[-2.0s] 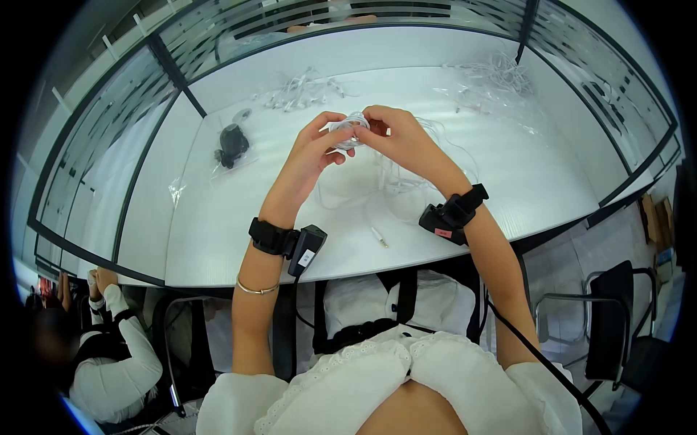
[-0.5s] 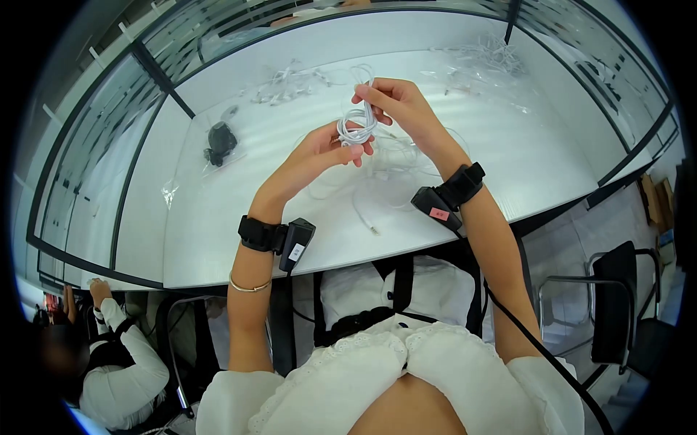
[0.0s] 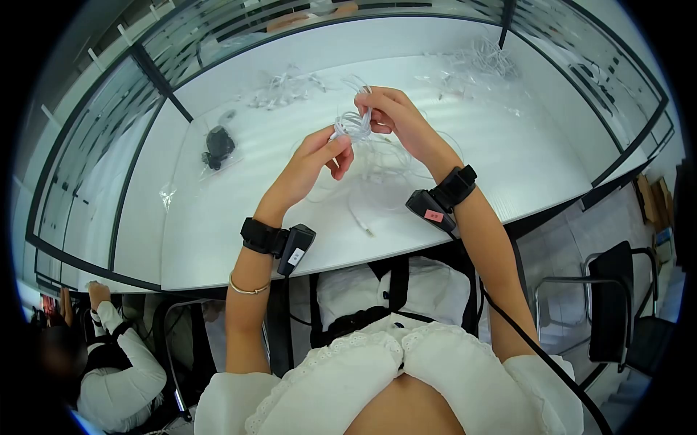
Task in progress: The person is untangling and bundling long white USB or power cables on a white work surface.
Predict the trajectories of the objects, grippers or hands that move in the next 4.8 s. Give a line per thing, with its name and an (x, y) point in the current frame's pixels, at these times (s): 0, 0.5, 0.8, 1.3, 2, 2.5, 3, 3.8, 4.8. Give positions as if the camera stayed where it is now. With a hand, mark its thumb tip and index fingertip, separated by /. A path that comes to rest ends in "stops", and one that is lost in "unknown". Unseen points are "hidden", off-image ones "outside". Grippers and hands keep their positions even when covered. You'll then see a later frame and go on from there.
white earphone cable: (352, 123) (360, 113) (365, 114) (384, 109) (386, 140) (371, 134) (379, 132) (390, 116) (348, 138)
left hand: (346, 133)/(349, 153) (350, 134)/(353, 153) (353, 136)/(357, 159) (353, 135)/(362, 162) (375, 166)/(386, 154) (353, 150)/(379, 152) (360, 141)/(366, 163) (374, 149)/(368, 168) (368, 142)/(370, 140)
right hand: (364, 95)/(370, 116) (374, 79)/(374, 98) (387, 69)/(384, 88) (417, 56)/(408, 73) (375, 75)/(373, 99) (377, 72)/(378, 97) (387, 68)/(386, 94) (412, 58)/(407, 81) (355, 105)/(333, 95)

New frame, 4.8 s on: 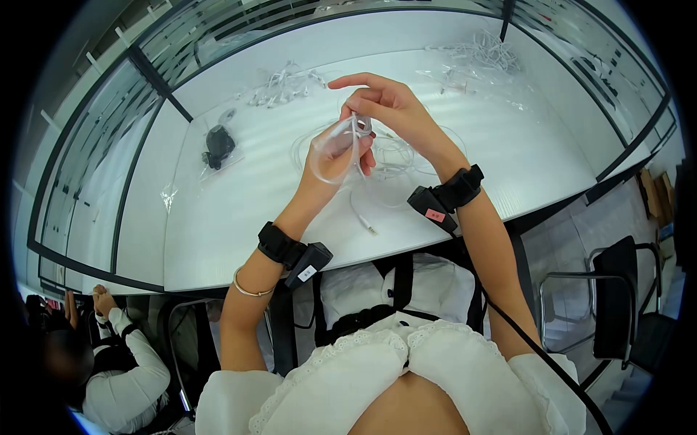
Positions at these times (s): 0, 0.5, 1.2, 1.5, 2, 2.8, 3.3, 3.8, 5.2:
white earphone cable: (348, 136) (356, 142) (356, 134) (336, 133) (349, 122) (248, 105) stops
white earphone cable: hidden hidden hidden hidden hidden (384, 149) (384, 149) (384, 149) (318, 49)
tangle of thin white cables: (394, 161) (394, 161) (394, 161) (394, 161) (394, 161) (394, 161) (394, 161) (394, 161) (440, 84)
left hand: (369, 139)/(372, 137) (342, 137)/(374, 139) (368, 149)/(374, 134) (351, 138)/(349, 136) (358, 128)/(364, 157) (264, 111)/(249, 108) (240, 90)/(232, 90) (316, 148)/(317, 133) (159, 71)/(161, 78)
right hand: (356, 102)/(333, 91) (342, 124)/(328, 115) (350, 111)/(341, 112) (340, 117)/(351, 127) (361, 86)/(358, 99) (346, 134)/(346, 140) (358, 114)/(357, 118) (373, 122)/(368, 105) (498, 70)/(500, 69)

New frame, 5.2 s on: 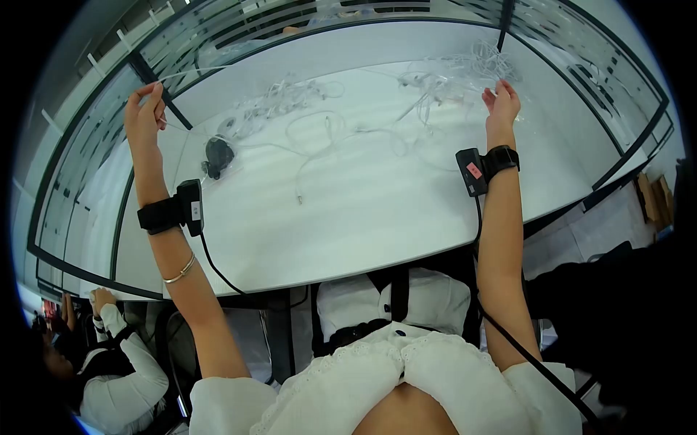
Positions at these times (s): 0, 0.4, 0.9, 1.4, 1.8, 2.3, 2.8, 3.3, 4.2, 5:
white earphone cable: (316, 65) (301, 13) (252, 57) (163, 68) (189, 41) (298, 95) (316, 109) (319, 126) (275, 154) (253, 159)
tangle of thin white cables: (438, 96) (385, 124) (379, 120) (381, 87) (389, 71) (398, 109) (367, 143) (370, 137) (374, 125) (368, 136)
left hand: (159, 81)/(161, 87) (209, 1)/(215, 4) unknown
right hand: (495, 81)/(497, 80) (363, 105)/(355, 74) (367, 94)/(382, 99) (378, 7)/(377, 25) outside/(379, 14) (398, 32)/(398, 63) (320, 123)/(322, 121) (336, 129)/(330, 121) (369, 116)/(367, 107) (457, 62)/(452, 69)

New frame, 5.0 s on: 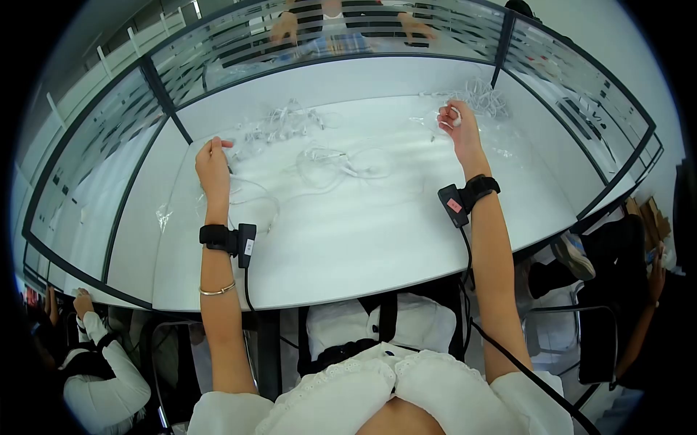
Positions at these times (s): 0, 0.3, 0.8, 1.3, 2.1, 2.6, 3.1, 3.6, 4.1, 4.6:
white earphone cable: (256, 183) (264, 173) (292, 91) (281, 118) (329, 156) (338, 143) (328, 152) (337, 134) (273, 49) outside
white USB cable: (321, 176) (321, 176) (318, 181) (376, 150) stops
tangle of thin white cables: (365, 169) (364, 168) (360, 174) (431, 148) stops
left hand: (216, 137)/(230, 146) (240, 109)/(256, 117) outside/(310, 4) (327, 38)/(334, 58) (342, 74)/(351, 74) (338, 151)/(322, 128) (340, 156)/(336, 127) (345, 141)/(339, 123) (218, 59)/(202, 67) (91, 37)/(95, 63)
right hand: (452, 101)/(447, 107) (405, 132)/(406, 128) (343, 168)/(339, 157) (384, 109)/(372, 96) (324, 171)/(328, 176) (337, 139)/(326, 151) (340, 147)/(329, 146) (333, 153)/(324, 126) (379, 50)/(361, 64) (444, 35)/(442, 44)

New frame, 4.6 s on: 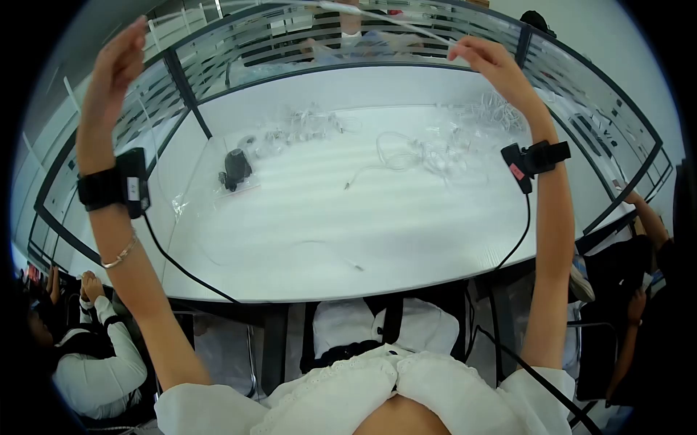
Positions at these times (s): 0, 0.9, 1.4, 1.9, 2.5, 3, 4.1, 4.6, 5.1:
white earphone cable: (327, 7) (318, 49) (277, 58) (283, 44) (304, 115) (320, 148) (314, 152) (301, 116) (316, 119)
right hand: (460, 52)/(458, 59) (437, 156)/(449, 170) (355, 166)/(347, 211) (457, 161)/(473, 192) (484, 153)/(488, 175) (471, 157)/(474, 173) (461, 186)/(449, 191) (459, 202)/(447, 200) (370, 103)/(363, 68)

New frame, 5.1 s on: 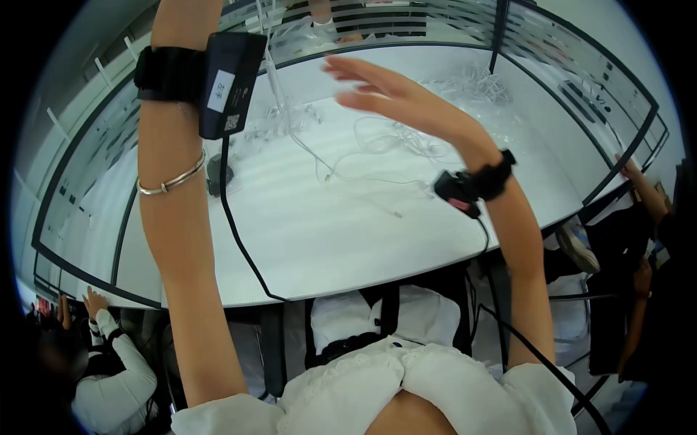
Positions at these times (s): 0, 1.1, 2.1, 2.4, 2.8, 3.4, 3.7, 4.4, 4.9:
white earphone cable: (283, 114) (341, 54) (344, 96) (319, 87) (285, 135) (308, 144) (317, 151) (361, 125) (359, 123)
left hand: outside (261, 154)/(269, 157) (317, 128)/(305, 164) (255, 118)/(249, 153) (275, 117)/(257, 152) (284, 141)/(263, 169) (287, 142)/(266, 171) (331, 155)/(320, 185) (324, 156)/(315, 182)
right hand: (319, 91)/(317, 54) outside outside/(413, 20) (401, 33)/(401, 71) (366, 100)/(363, 78) (325, 130)/(344, 158) (337, 136)/(363, 159) (402, 74)/(413, 96) (408, 76)/(414, 95)

